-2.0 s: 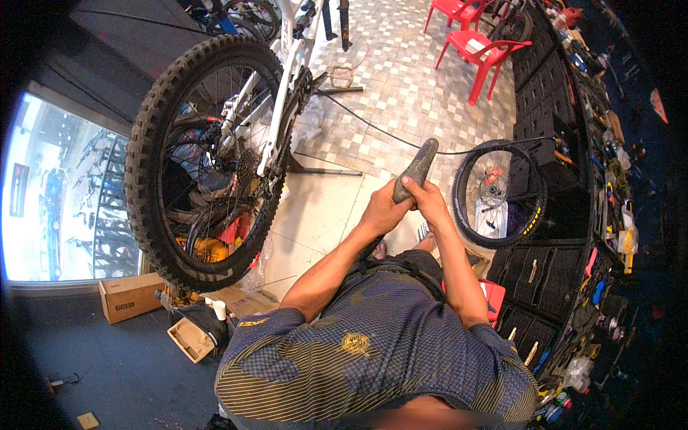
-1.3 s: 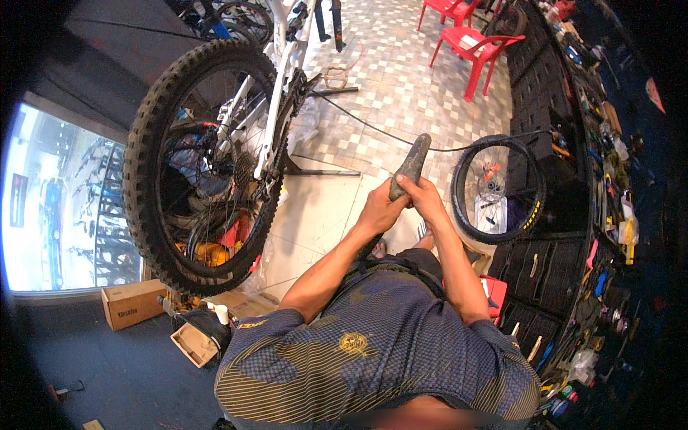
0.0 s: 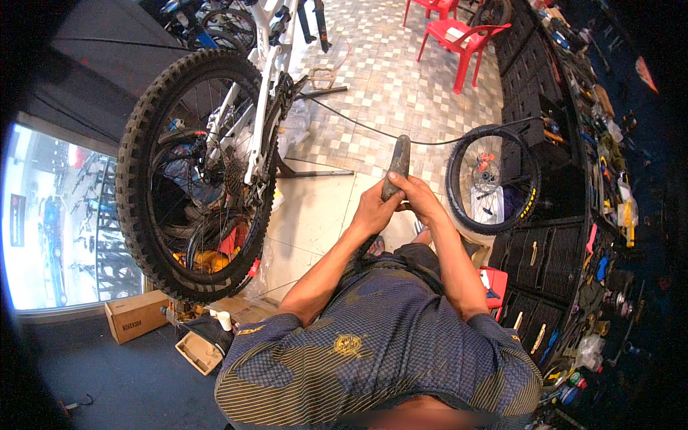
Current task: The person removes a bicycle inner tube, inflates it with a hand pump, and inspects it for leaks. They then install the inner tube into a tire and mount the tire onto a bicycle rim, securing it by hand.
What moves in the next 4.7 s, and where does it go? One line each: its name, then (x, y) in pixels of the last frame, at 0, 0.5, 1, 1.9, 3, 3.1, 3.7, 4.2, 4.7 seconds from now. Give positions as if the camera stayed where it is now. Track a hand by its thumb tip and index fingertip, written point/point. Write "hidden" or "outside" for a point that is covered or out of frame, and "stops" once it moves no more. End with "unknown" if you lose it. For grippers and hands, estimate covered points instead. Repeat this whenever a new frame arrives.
dark grey rubber inner tube: (394, 183) (395, 184) (393, 185) (469, 216) (485, 249) (487, 252) (495, 246) (463, 209) (430, 209)
bicycle wheel with black Maxxis tire: (493, 180) (493, 180) (493, 180) (493, 180) (487, 177) (487, 177) (411, 192) (356, 213) (366, 207)
left hand: (401, 193)/(400, 188) (402, 193)/(400, 197) (403, 195)/(400, 189) (481, 187)/(474, 183) (524, 182)/(515, 185) (517, 178)/(505, 176) (419, 191)/(407, 176) (366, 203)/(346, 197) (351, 192)/(348, 193)
right hand: (393, 173)/(390, 185) (392, 176)/(394, 188) (394, 174)/(387, 182) (474, 215)/(466, 215) (503, 303)/(493, 297) (511, 307)/(501, 299) (529, 282)/(517, 281) (468, 210)/(471, 209) (395, 222)/(403, 212)

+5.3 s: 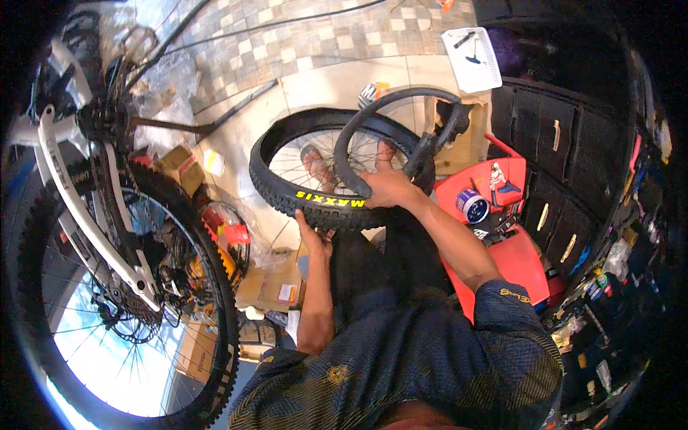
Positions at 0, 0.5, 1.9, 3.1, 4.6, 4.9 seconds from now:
dark grey rubber inner tube: (400, 140) (377, 145) (303, 146) (313, 150) (317, 154) (320, 161)
bicycle wheel with black Maxxis tire: (342, 167) (332, 175) (341, 154) (352, 164) (353, 170) (354, 175)
left hand: (296, 211)/(310, 208) (309, 215)/(310, 224) (344, 192)/(348, 184) (358, 215)/(361, 207) (357, 230)/(361, 223) (325, 253)/(329, 256)
right hand: (368, 207)/(365, 182) (351, 202)/(354, 177) (356, 195)/(351, 187) (368, 207)/(365, 199) (372, 219)/(375, 207) (383, 174)/(395, 161)

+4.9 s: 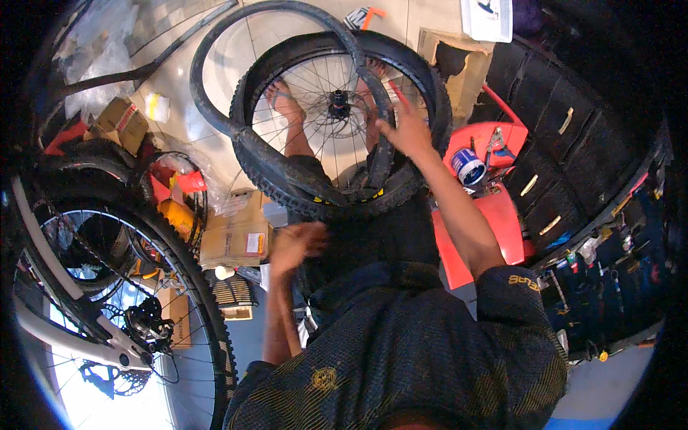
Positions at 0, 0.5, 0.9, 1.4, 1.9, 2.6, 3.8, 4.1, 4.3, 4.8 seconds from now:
dark grey rubber inner tube: (296, 102) (323, 97) (352, 117) (343, 116) (342, 125) (339, 125) (352, 122) (356, 122) (370, 124) (369, 132)
left hand: (310, 223)/(313, 223) (238, 117)/(217, 107) (286, 161)/(274, 145) (269, 127)/(252, 118) (265, 99)/(241, 93) (312, 216)/(298, 176) (321, 211)/(311, 182) (317, 206)/(307, 185) (334, 211)/(325, 185) (333, 202)/(309, 183)
right hand: (378, 123)/(392, 107) (412, 110)/(426, 83) (427, 153)/(439, 135) (414, 128)/(424, 112) (380, 136)/(379, 118) (300, 164)/(286, 139) (283, 155)/(285, 155) (280, 154)/(286, 160) (356, 143)/(370, 132) (408, 141)/(416, 125)

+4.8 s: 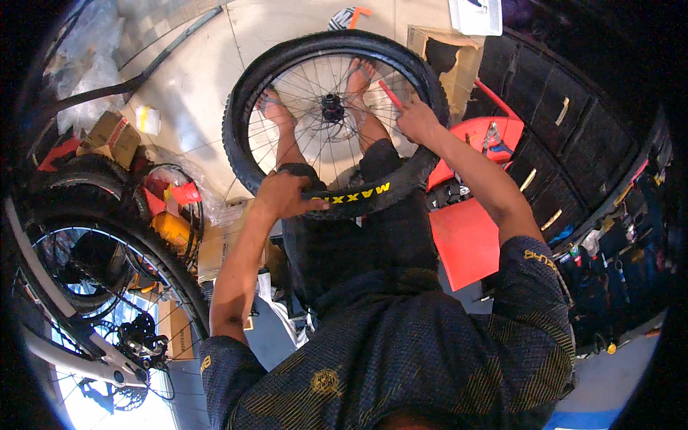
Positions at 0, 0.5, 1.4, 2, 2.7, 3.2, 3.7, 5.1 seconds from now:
dark grey rubber inner tube: (360, 134) (351, 182) (348, 183) (344, 182) hidden hidden hidden hidden
bicycle wheel with black Maxxis tire: (335, 120) (335, 121) (334, 123) (333, 122) (332, 123) (328, 122) (331, 110) (344, 20)
left hand: (326, 209)/(300, 191) (326, 221)/(320, 198) (329, 217)/(329, 202) (316, 182)/(294, 160) (261, 178)/(270, 183) (260, 180)/(270, 178) (250, 155)/(263, 152) outside
right hand: (400, 141)/(408, 124) (357, 176)/(352, 173) (357, 181)/(351, 175) (354, 179)/(357, 179) (334, 177)/(353, 177) (337, 181)/(355, 175) (387, 198)/(394, 159) (407, 4)/outside

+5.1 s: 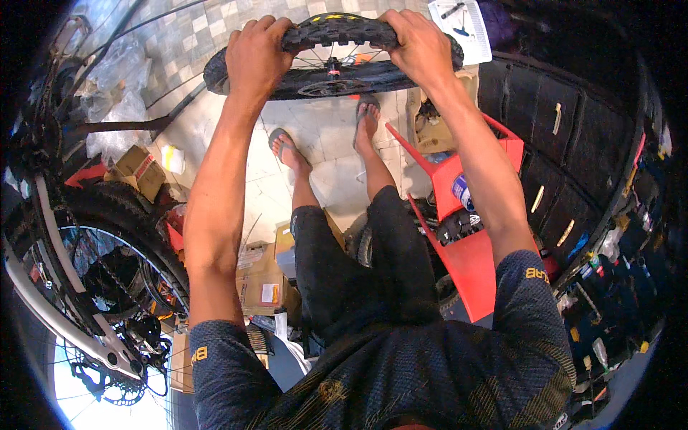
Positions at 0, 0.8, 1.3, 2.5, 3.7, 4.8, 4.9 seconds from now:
bicycle wheel with black Maxxis tire: (334, 62) (341, 93) (342, 101) (362, 102) (290, 130) (315, 104) (315, 96)
left hand: (295, 45)/(289, 27) (303, 132)/(313, 107) (318, 143)/(325, 123) (325, 144)/(341, 102) (333, 163)/(332, 151) (286, 127)/(300, 94) (288, 112)/(299, 87)
right hand: (385, 41)/(385, 25) (387, 131)/(376, 90) (386, 145)/(377, 118) (425, 154)/(414, 125) (358, 174)/(345, 146) (386, 130)/(380, 111) (392, 119)/(384, 95)

